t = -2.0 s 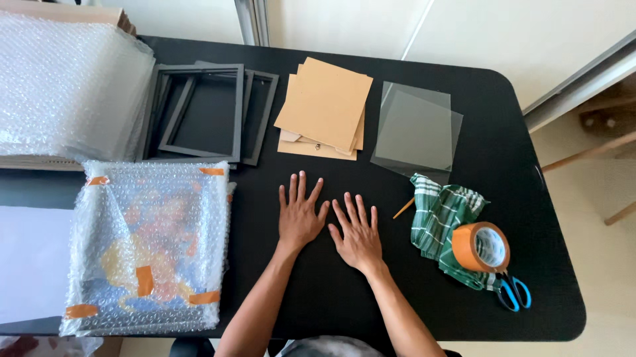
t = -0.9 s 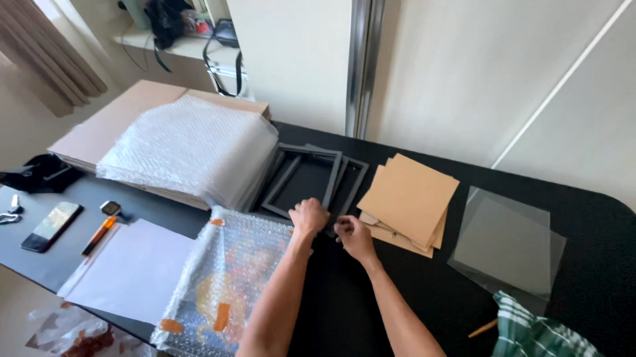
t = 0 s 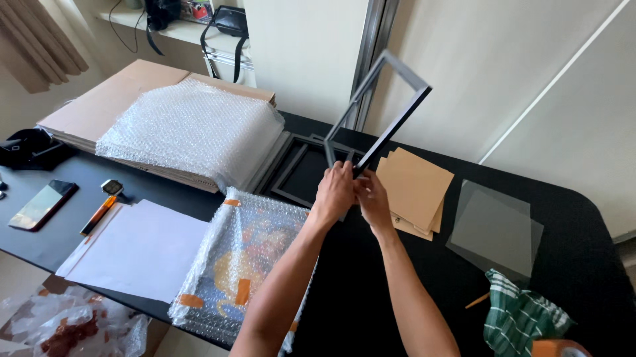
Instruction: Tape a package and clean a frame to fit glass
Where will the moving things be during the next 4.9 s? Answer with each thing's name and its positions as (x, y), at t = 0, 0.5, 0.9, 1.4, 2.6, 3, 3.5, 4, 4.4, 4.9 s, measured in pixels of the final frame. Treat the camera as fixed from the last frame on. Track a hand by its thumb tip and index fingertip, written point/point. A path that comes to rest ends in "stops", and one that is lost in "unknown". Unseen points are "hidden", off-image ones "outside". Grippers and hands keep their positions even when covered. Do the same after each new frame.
dark picture frame: (376, 117) (489, 213) (420, 285) (409, 311) (424, 323) (440, 322) (442, 320) (451, 321) (452, 325) (433, 319)
green checked cloth: (522, 317) (522, 317) (522, 317) (522, 317) (537, 332) (489, 271) (430, 254) (542, 269) (444, 249) (520, 255)
left hand: (348, 185)/(348, 174) (399, 263)/(396, 239) (369, 265)/(376, 270) (366, 280)/(372, 289) (380, 287)/(387, 296) (390, 295)/(395, 295) (390, 291)/(396, 296) (397, 290)/(404, 290) (398, 297)/(403, 296) (374, 291)/(383, 284)
right hand: (356, 181)/(355, 170) (523, 283)/(509, 266) (466, 344)/(456, 343) outside (548, 346)/(566, 329) (502, 283)/(516, 285) (457, 263)/(463, 249) (568, 269)/(581, 280) (418, 254)/(415, 230) (537, 259)/(566, 245)

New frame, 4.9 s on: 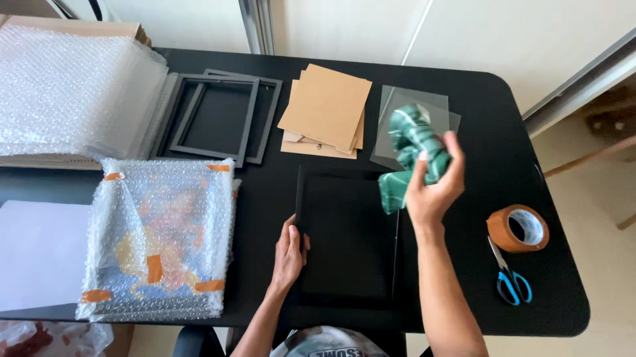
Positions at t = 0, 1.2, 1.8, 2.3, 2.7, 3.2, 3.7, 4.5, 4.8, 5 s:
dark picture frame: (350, 236) (364, 243) (365, 238) (360, 221) (363, 217) (362, 208) (365, 204) (351, 191) stops
green checked cloth: (412, 154) (327, 202) (325, 203) (318, 203) (326, 193) (356, 247) (321, 213) (365, 286) (376, 284) (402, 278)
left hand: (290, 227)/(302, 217) (283, 215)/(314, 204) (291, 212)/(318, 204) (290, 210)/(312, 200) (286, 205)/(313, 197) (306, 198)/(313, 186) (311, 204)/(311, 187) (302, 195)/(301, 183) stops
right hand: (426, 154)/(449, 132) (323, 185)/(319, 171) (316, 199)/(312, 189) (315, 202)/(305, 187) (319, 183)/(312, 169) (315, 251)/(308, 248) (318, 212)/(309, 197) (323, 274)/(313, 264) (376, 268)/(373, 252) (407, 266)/(405, 248)

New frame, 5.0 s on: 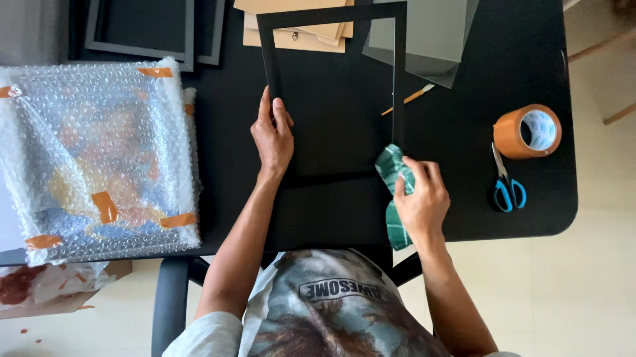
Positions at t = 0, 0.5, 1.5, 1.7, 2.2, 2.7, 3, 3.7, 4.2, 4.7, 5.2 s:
dark picture frame: (339, 97) (338, 96) (332, 126) (331, 126) (333, 130) (329, 130) (346, 132) (349, 135) (339, 126) (333, 105) (314, 143)
green checked cloth: (396, 193) (343, 205) (403, 116) (397, 147) (401, 131) (414, 144) (428, 104) (383, 110) (415, 115) (415, 146) (363, 176)
left hand: (276, 103)/(271, 88) (277, 103)/(271, 89) (272, 118)/(271, 106) (272, 116)/(270, 106) (276, 123)/(272, 110) (268, 122)/(265, 111) (285, 129)/(279, 112) (291, 131)/(286, 116) (276, 127)/(270, 111) (253, 103)/(257, 80) (221, 115)/(235, 100)
right hand: (403, 179)/(403, 161) (326, 187)/(317, 173) (398, 93)/(387, 76) (391, 133)/(381, 119) (399, 119)/(392, 98) (403, 115)/(392, 100) (449, 55)/(460, 27) (383, 72)/(385, 47) (408, 83)/(424, 57) (397, 134)/(412, 101) (333, 196)/(323, 196)

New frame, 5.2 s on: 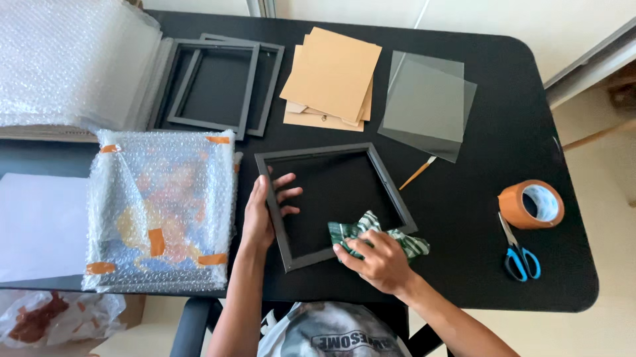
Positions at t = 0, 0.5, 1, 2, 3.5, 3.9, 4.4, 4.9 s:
dark picture frame: (334, 204) (347, 211) (361, 212) (378, 209) (378, 202) (383, 202) (381, 192) (370, 178)
green checked cloth: (376, 235) (362, 206) (348, 192) (346, 183) (350, 223) (332, 215) (342, 223) (371, 256)
left hand: (262, 177)/(273, 167) (289, 187)/(286, 170) (300, 190)/(296, 169) (316, 187)/(314, 164) (308, 173)/(317, 158) (306, 183)/(312, 170) (308, 168)/(315, 156) (300, 161)/(307, 148)
right hand: (349, 252)/(339, 250) (354, 198)/(351, 184) (332, 170)/(327, 154) (341, 160)/(340, 147) (323, 197)/(312, 182) (316, 194)/(306, 181) (329, 197)/(322, 181) (323, 247)/(311, 240)

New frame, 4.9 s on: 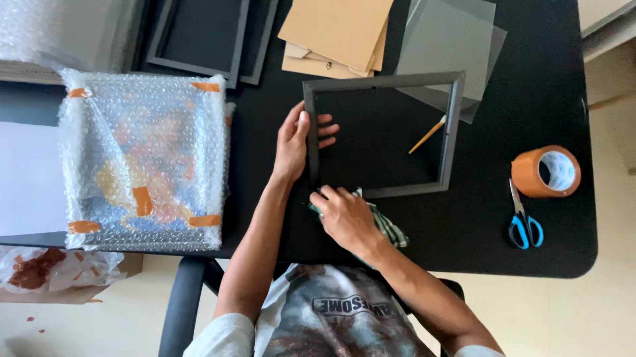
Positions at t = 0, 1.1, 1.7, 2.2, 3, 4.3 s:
dark picture frame: (382, 137) (362, 145) (359, 156) (402, 180) (419, 185) (396, 178)
green checked cloth: (376, 220) (431, 180) (451, 213) (459, 226) (464, 245) (389, 169)
left hand: (304, 114)/(311, 99) (288, 114)/(293, 102) (290, 119)/(296, 108) (345, 131)/(348, 125) (365, 135)/(369, 132) (327, 135)/(334, 127)
right hand: (325, 209)/(313, 201) (435, 159)/(437, 144) (448, 187)/(447, 174) (463, 199)/(471, 185) (473, 213)/(477, 200) (382, 143)/(384, 132)

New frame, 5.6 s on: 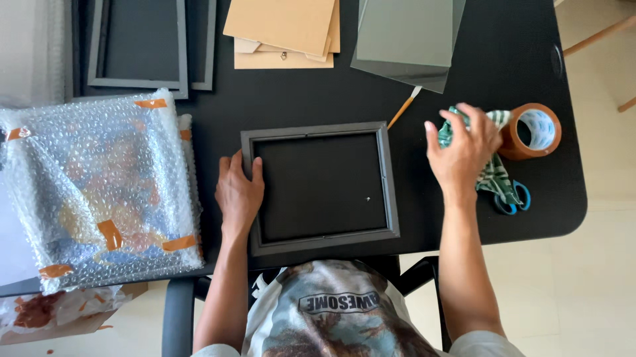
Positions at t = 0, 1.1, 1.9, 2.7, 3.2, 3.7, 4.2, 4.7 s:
green checked cloth: (484, 154) (469, 149) stops
orange-handled craft knife: (403, 108) (329, 141) (328, 141) (321, 142) (321, 140) stops
left hand: (256, 160)/(241, 154) (300, 142)/(301, 137) (301, 144)/(300, 136) (298, 142)/(301, 141) (309, 154)/(304, 141) (308, 140)/(303, 140) (306, 147)/(304, 129) (309, 142)/(306, 131)
right hand: (431, 123)/(444, 117) (333, 142)/(333, 140) (334, 142)/(335, 143) (325, 143)/(328, 141) (322, 142)/(327, 138) (319, 137)/(323, 130) (321, 141)/(327, 139) (321, 135)/(328, 135)

